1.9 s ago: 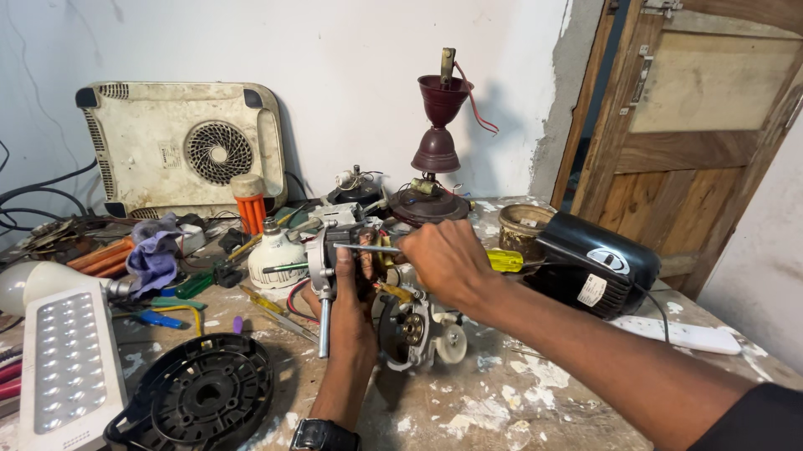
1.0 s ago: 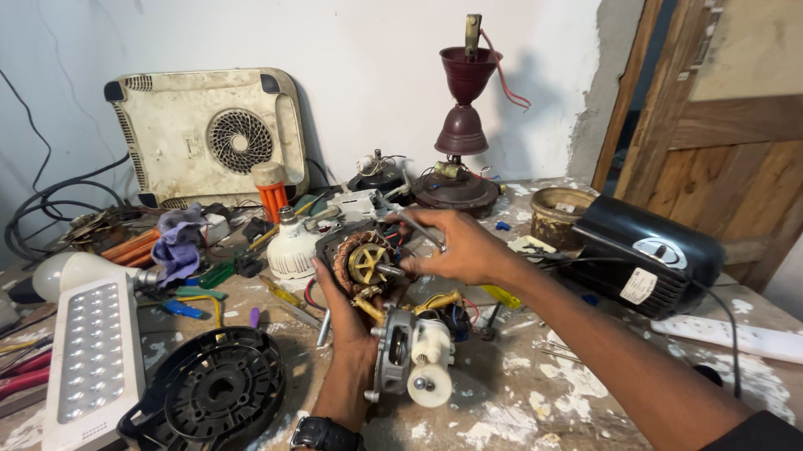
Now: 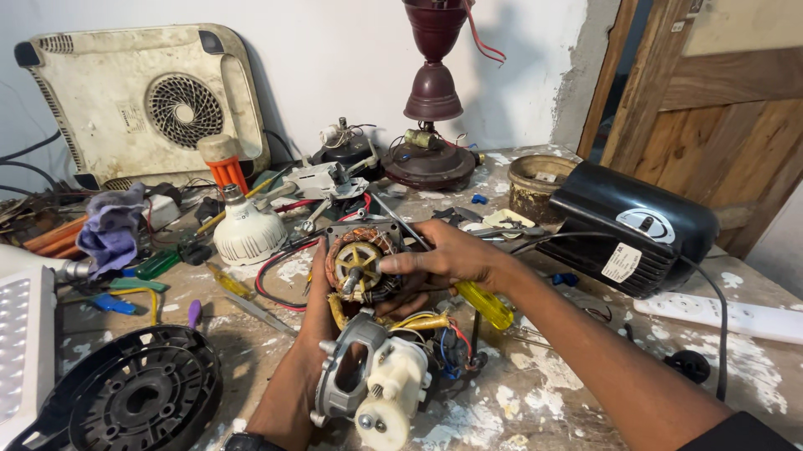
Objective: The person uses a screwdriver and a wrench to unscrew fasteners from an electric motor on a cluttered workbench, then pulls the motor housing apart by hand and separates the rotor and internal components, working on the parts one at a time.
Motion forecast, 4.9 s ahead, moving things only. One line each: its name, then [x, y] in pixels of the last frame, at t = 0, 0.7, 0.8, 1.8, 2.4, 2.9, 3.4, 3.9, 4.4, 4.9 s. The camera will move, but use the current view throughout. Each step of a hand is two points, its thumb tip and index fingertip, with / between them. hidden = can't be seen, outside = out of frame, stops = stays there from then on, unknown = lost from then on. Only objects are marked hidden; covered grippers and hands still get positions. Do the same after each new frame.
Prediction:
yellow-handled screwdriver: [445, 266] [455, 268] [456, 267] [450, 265] [453, 270] [451, 270] [451, 265] [442, 261] [406, 235] [405, 242]
motor stator with copper windings: [365, 256] [383, 264] [386, 262] [385, 269] [380, 270] [380, 272] [383, 269] [366, 245] stops
yellow rotor with steel shaft: [358, 267] [381, 270] [385, 268] [387, 281] [384, 287] [382, 287] [381, 269] [354, 247] stops
metal motor end cover with white gearbox: [373, 380] [378, 379] [381, 379] [342, 371] [316, 361] [339, 364] stops
left hand: [320, 236]/[392, 242] [346, 241]/[400, 257] [351, 243]/[403, 256] [331, 338]/[343, 327] [307, 309]/[314, 327] [394, 305]/[371, 265] [363, 298]/[370, 263] [345, 258]/[338, 243] [324, 251]/[324, 247] [338, 255]/[334, 239]
right hand: [384, 270]/[380, 258] [403, 278]/[388, 253] [409, 273]/[390, 252] [408, 284]/[392, 240] [407, 293]/[386, 248] [408, 294]/[385, 246] [396, 276]/[389, 237] [388, 260]/[380, 219] [372, 280]/[361, 207] [390, 274]/[371, 214]

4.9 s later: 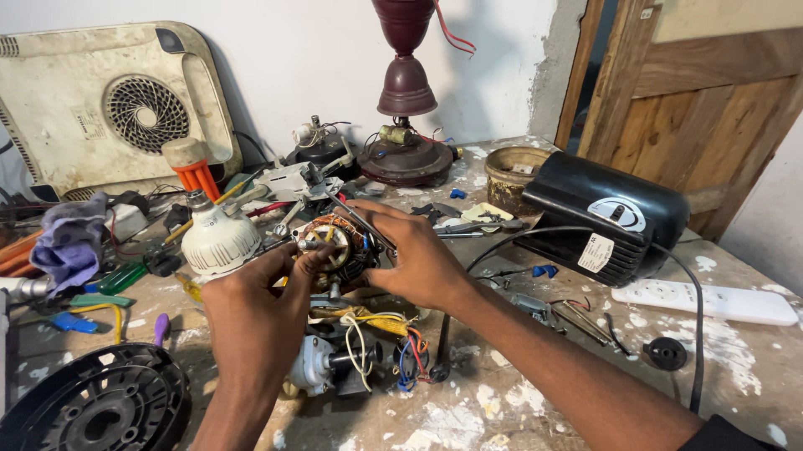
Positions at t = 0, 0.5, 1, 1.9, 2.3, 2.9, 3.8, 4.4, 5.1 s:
left hand: [313, 257]/[309, 241] [314, 257]/[303, 243] [312, 258]/[320, 217] [300, 267]/[325, 234] [331, 254]/[315, 253] [319, 255]/[336, 235] [317, 261]/[333, 237] [324, 268]/[338, 239] [316, 264]/[329, 235]

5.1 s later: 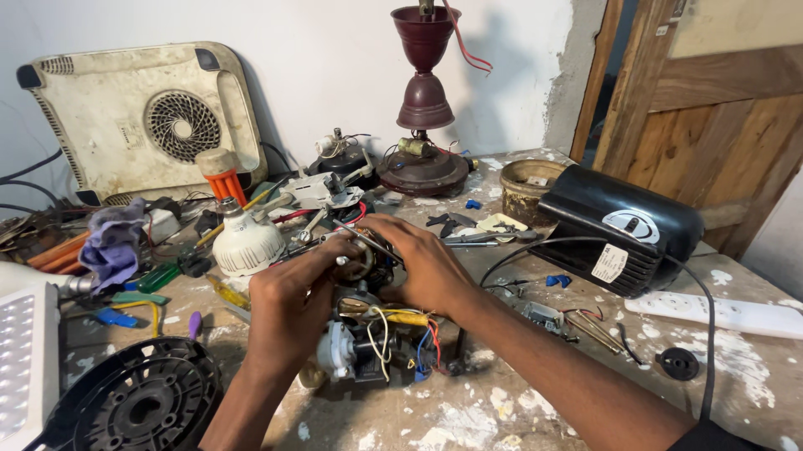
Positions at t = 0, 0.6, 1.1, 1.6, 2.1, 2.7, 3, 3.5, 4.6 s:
yellow-handled screwdriver: [391, 256] [401, 230] [406, 229] [401, 257] [403, 256] [401, 265] [410, 266] [414, 266] [415, 259]
motor stator with copper windings: [369, 257] [373, 246] [377, 237] [370, 250] [371, 257] [369, 262] [373, 262] [374, 262] [381, 255]
yellow rotor with steel shaft: [353, 259] [349, 249] [348, 245] [345, 258] [340, 261] [337, 268] [343, 265] [344, 264] [353, 257]
left hand: [338, 271]/[351, 243] [322, 254]/[331, 237] [371, 269]/[323, 223] [378, 292]/[343, 249] [363, 292]/[348, 253] [352, 294]/[328, 233] [349, 289]/[329, 249] [352, 276]/[325, 269] [362, 276]/[338, 247]
right hand: [387, 290]/[359, 217] [390, 286]/[384, 203] [400, 278]/[389, 186] [407, 269]/[375, 191] [390, 287]/[374, 207] [388, 307]/[364, 224] [396, 309]/[377, 222] [388, 299]/[377, 221] [394, 292]/[387, 215]

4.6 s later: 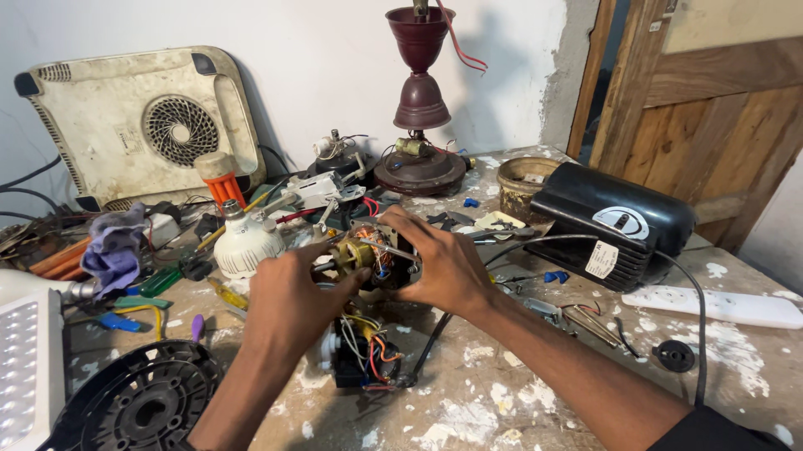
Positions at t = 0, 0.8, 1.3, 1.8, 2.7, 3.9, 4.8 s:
yellow-handled screwdriver: [414, 258] [417, 248] [421, 236] [424, 231] [420, 237] [422, 244] [416, 256]
motor stator with copper windings: [380, 254] [387, 243] [390, 236] [391, 232] [395, 244] [397, 250] [380, 247]
yellow rotor with steel shaft: [353, 257] [358, 239] [363, 226] [365, 225] [368, 238] [369, 243] [349, 249]
metal motor end cover with white gearbox: [329, 345] [294, 329] [306, 307] [294, 293] hidden [326, 337] [326, 337]
left hand: [362, 275]/[337, 247] [337, 300]/[313, 254] [314, 307]/[309, 293] [318, 298]/[307, 280] [362, 270]/[296, 195] [363, 260]/[361, 235] [358, 277]/[342, 253]
right hand: [394, 291]/[386, 215] [387, 283]/[392, 209] [384, 271]/[400, 199] [388, 274]/[403, 202] [399, 285]/[402, 212] [402, 288]/[394, 217] [403, 273]/[385, 210]

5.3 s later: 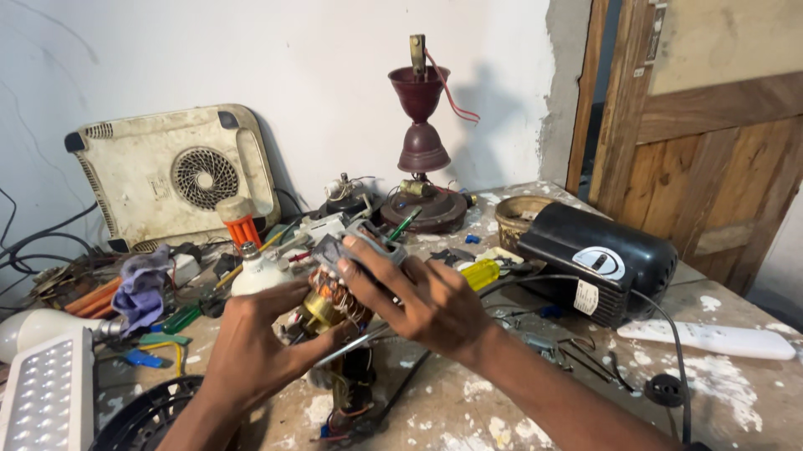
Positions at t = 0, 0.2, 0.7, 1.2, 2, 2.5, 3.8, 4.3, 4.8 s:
yellow rotor with steel shaft: [321, 312] [320, 314] [331, 316] [335, 318] [337, 316] [339, 309] [334, 321] [327, 316] [336, 317]
left hand: [338, 333]/[323, 295] [336, 330]/[331, 301] [336, 350]/[319, 288] [320, 300]/[308, 314] [348, 358]/[310, 305] [366, 345]/[314, 293] [348, 351]/[316, 306] [336, 323]/[330, 359] [320, 308]/[336, 330]
right hand: [387, 278]/[349, 264] [382, 280]/[349, 267] [393, 273]/[360, 276] [387, 282]/[362, 276] [391, 291]/[369, 268] [403, 280]/[377, 259] [388, 289]/[369, 267] [387, 286]/[368, 265] [400, 286]/[368, 259]

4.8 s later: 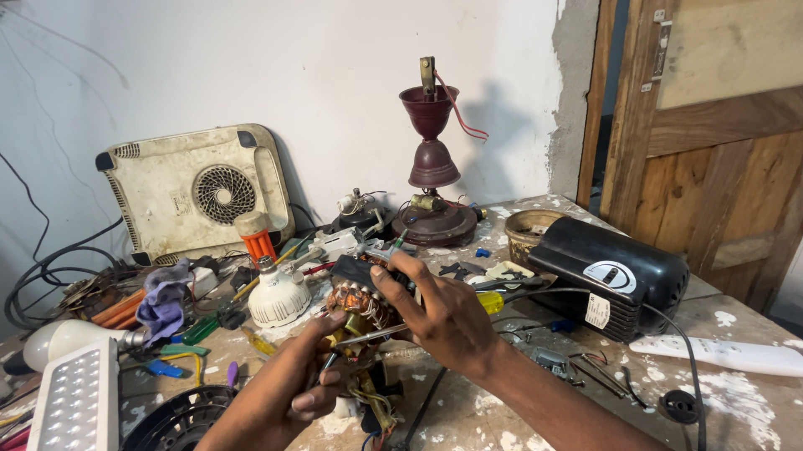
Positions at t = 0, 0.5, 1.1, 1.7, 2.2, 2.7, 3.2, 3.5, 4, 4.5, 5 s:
yellow-handled screwdriver: [420, 323] [425, 319] [432, 304] [463, 304] [466, 296] [463, 297] [520, 295] [544, 309] [537, 296] [456, 289] [507, 296]
motor stator with copper windings: [363, 288] [373, 283] [384, 275] [395, 280] [404, 289] [399, 292] [394, 290] [399, 291] [405, 291] [418, 292] [418, 299]
yellow rotor with steel shaft: [350, 328] [363, 320] [371, 311] [394, 311] [414, 315] [411, 306] [406, 303] [415, 306] [423, 306] [435, 305] [435, 310]
left hand: [334, 319]/[350, 341] [343, 308]/[375, 347] [346, 300]/[330, 268] [383, 339]/[365, 260] [400, 337]/[372, 263] [396, 323]/[371, 271] [392, 318]/[363, 272] [404, 324]/[369, 269] [417, 319]/[381, 270] [423, 321]/[388, 279] [422, 320]/[391, 284]
right hand: [413, 298]/[381, 271] [428, 287]/[398, 269] [404, 325]/[404, 260] [417, 328]/[417, 251] [427, 330]/[422, 255] [433, 343]/[418, 244] [479, 321]/[469, 288] [498, 310]/[497, 306] [496, 303]/[492, 300] [491, 311]/[478, 299] [517, 312]/[462, 266]

